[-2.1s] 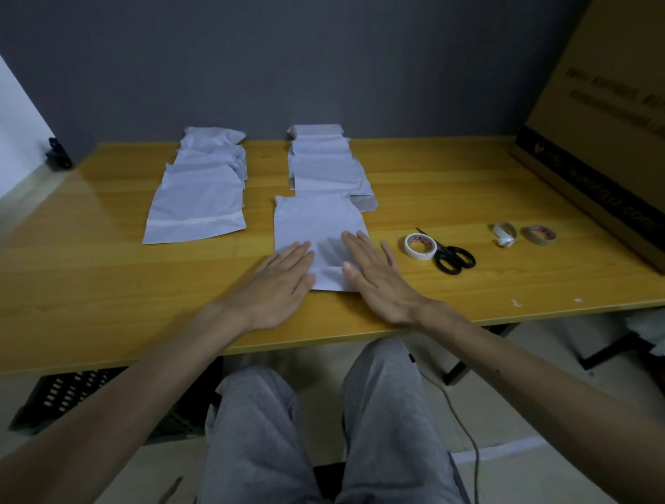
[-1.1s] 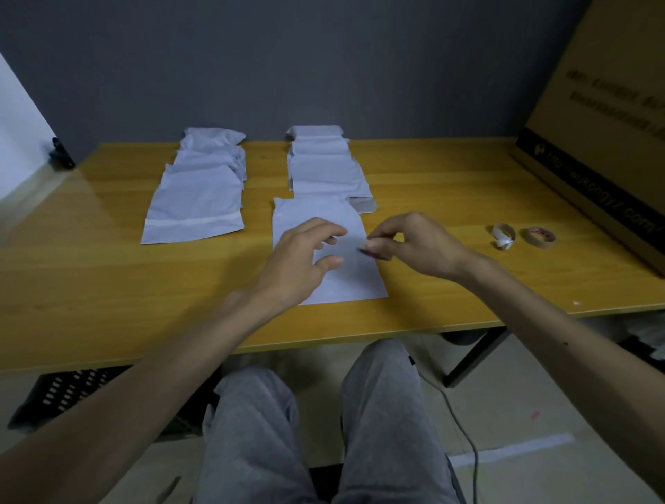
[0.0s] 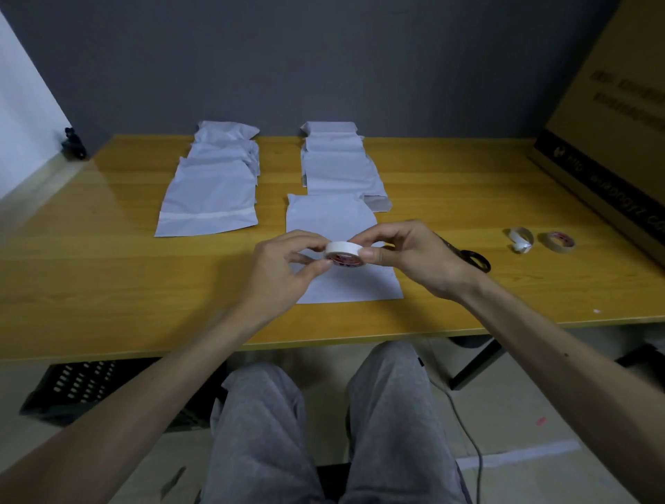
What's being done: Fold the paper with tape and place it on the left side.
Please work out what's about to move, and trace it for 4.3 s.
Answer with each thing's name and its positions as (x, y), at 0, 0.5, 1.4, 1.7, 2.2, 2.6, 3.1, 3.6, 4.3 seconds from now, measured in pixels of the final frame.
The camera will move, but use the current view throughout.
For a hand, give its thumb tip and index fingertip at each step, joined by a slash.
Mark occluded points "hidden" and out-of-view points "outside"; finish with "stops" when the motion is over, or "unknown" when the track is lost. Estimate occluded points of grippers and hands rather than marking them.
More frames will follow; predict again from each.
white tape roll: (345, 254) (338, 258) (341, 266) (341, 263) (341, 259) (339, 258) (340, 253) (348, 256) (329, 237)
left hand: (330, 259)/(331, 243) (331, 258)/(331, 245) (337, 264)/(339, 253) (329, 263)/(327, 241) (328, 246)/(321, 260) (322, 246)/(322, 259) (322, 237)/(320, 253) (327, 236)/(322, 251) (306, 230)/(309, 250)
right hand: (360, 253)/(350, 248) (355, 261)/(344, 253) (343, 265)/(341, 265) (350, 264)/(341, 261) (346, 263)/(339, 256) (344, 261)/(340, 255) (350, 256)/(342, 250) (356, 244)/(344, 264) (322, 251)/(337, 225)

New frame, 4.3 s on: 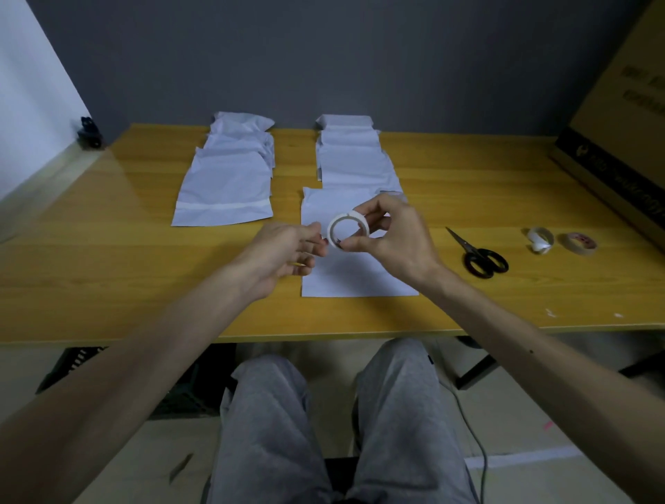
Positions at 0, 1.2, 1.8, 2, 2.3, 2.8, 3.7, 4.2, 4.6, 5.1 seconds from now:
white tape roll: (348, 231) (331, 253) (320, 259) (321, 260) (322, 260) (325, 251) (319, 258) stops
left hand: (323, 223)/(326, 243) (310, 253)/(306, 268) (306, 267)/(295, 275) (306, 267)/(298, 274) (302, 266)/(300, 275) (297, 257)/(295, 269) (292, 277)/(295, 269) (290, 279)/(293, 268) (302, 291)/(305, 274) (301, 295)/(299, 279)
right hand: (339, 245)/(355, 219) (341, 247)/(337, 239) (324, 255)/(325, 248) (324, 255)/(325, 249) (328, 254)/(329, 249) (332, 245)/(334, 241) (324, 253)/(327, 249) (323, 256)/(325, 253) (320, 255)/(321, 251) (322, 254)/(320, 250)

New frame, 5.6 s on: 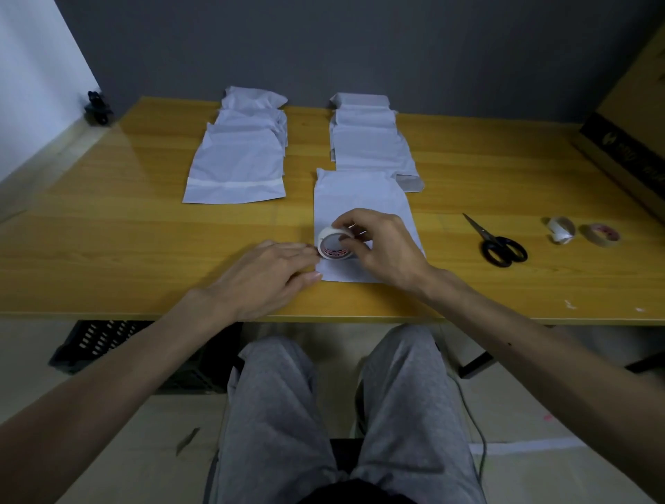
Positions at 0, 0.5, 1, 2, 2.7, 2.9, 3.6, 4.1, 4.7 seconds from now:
white tape roll: (336, 243) (336, 244) (336, 243) (365, 245) (378, 247) (376, 249) (372, 248) (364, 247) (357, 246)
left hand: (319, 272)/(321, 258) (317, 277)/(330, 251) (318, 283)/(327, 248) (324, 260)/(326, 249) (325, 262)/(327, 252) (330, 268)/(328, 261) (325, 271)/(320, 261) (334, 272)/(332, 252) (343, 273)/(341, 243)
right hand: (344, 238)/(336, 224) (340, 239)/(332, 222) (343, 243)/(341, 229) (374, 243)/(359, 236) (390, 239)/(366, 239) (394, 241)/(364, 238) (381, 240)/(364, 241) (374, 242)/(348, 227) (367, 241)/(349, 223)

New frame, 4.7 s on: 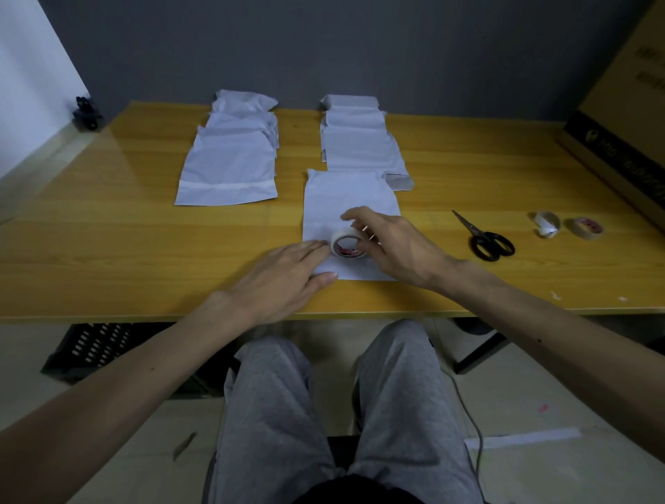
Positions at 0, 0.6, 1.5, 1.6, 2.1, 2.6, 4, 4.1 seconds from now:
white tape roll: (349, 244) (350, 244) (375, 241) (380, 242) (394, 247) (393, 250) (384, 250) (378, 250)
white paper envelope: (347, 222) (347, 222) (347, 222) (347, 222) (347, 222) (347, 222) (347, 222) (362, 225)
left hand: (336, 271)/(333, 242) (340, 281)/(339, 243) (339, 279)/(337, 245) (340, 278)/(338, 244) (340, 279)/(338, 244) (351, 272)/(344, 242) (356, 278)/(356, 249) (361, 280)/(359, 249)
right hand: (358, 239)/(341, 221) (360, 240)/(347, 227) (400, 233)/(364, 223) (406, 234)/(370, 225) (425, 235)/(384, 229) (415, 238)/(372, 238) (393, 238)/(374, 243) (387, 242)/(367, 245)

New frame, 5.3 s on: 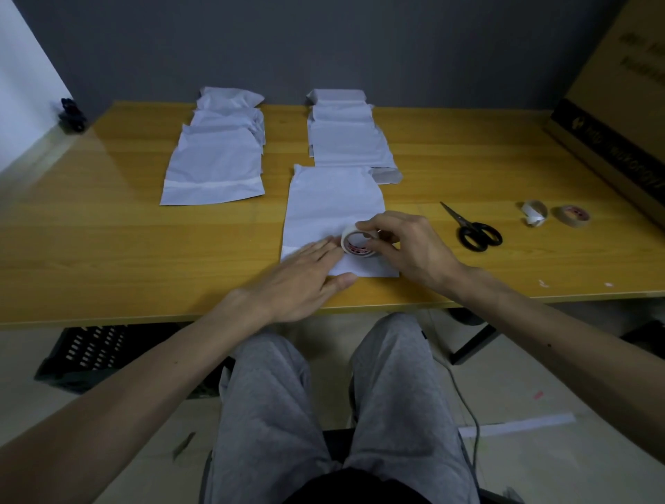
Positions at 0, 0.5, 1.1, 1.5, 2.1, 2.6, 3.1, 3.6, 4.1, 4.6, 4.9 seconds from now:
white tape roll: (359, 241) (359, 242) (375, 245) (388, 247) (402, 248) (399, 246) (391, 247) (384, 244) stops
left hand: (354, 277)/(350, 238) (353, 275)/(350, 240) (352, 274)/(348, 241) (350, 275)/(348, 242) (349, 273)/(348, 243) (351, 274)/(348, 242) (354, 274)/(349, 239) (350, 271)/(345, 238) (376, 277)/(364, 244) (376, 283)/(373, 245) (381, 283)/(377, 242)
right hand: (365, 238)/(358, 225) (364, 238)/(353, 223) (385, 239)/(369, 226) (398, 242)/(382, 230) (415, 243)/(393, 235) (423, 237)/(389, 239) (400, 238)/(389, 239) (398, 238)/(380, 221) (393, 244)/(386, 217) (397, 241)/(395, 232) (397, 242)/(388, 236)

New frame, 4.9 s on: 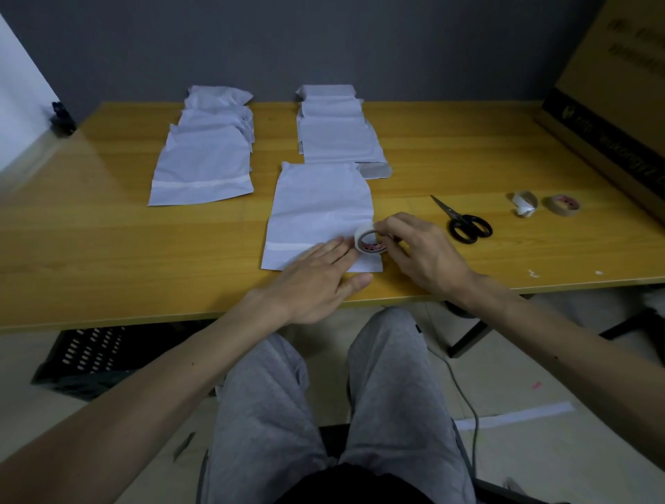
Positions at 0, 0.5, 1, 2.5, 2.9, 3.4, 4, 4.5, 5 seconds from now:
white tape roll: (372, 240) (385, 240) (387, 238) (388, 242) (392, 240) stops
left hand: (369, 277)/(365, 236) (369, 276)/(363, 241) (369, 275)/(363, 241) (374, 275)/(369, 242) (385, 279)/(372, 241) (384, 276)/(377, 240) (384, 274)/(377, 236) (381, 281)/(376, 239) (394, 279)/(385, 247)
right hand: (385, 236)/(376, 230) (398, 236)/(382, 228) (406, 231)/(383, 225) (398, 235)/(382, 227) (403, 237)/(389, 220) (404, 231)/(386, 223) stops

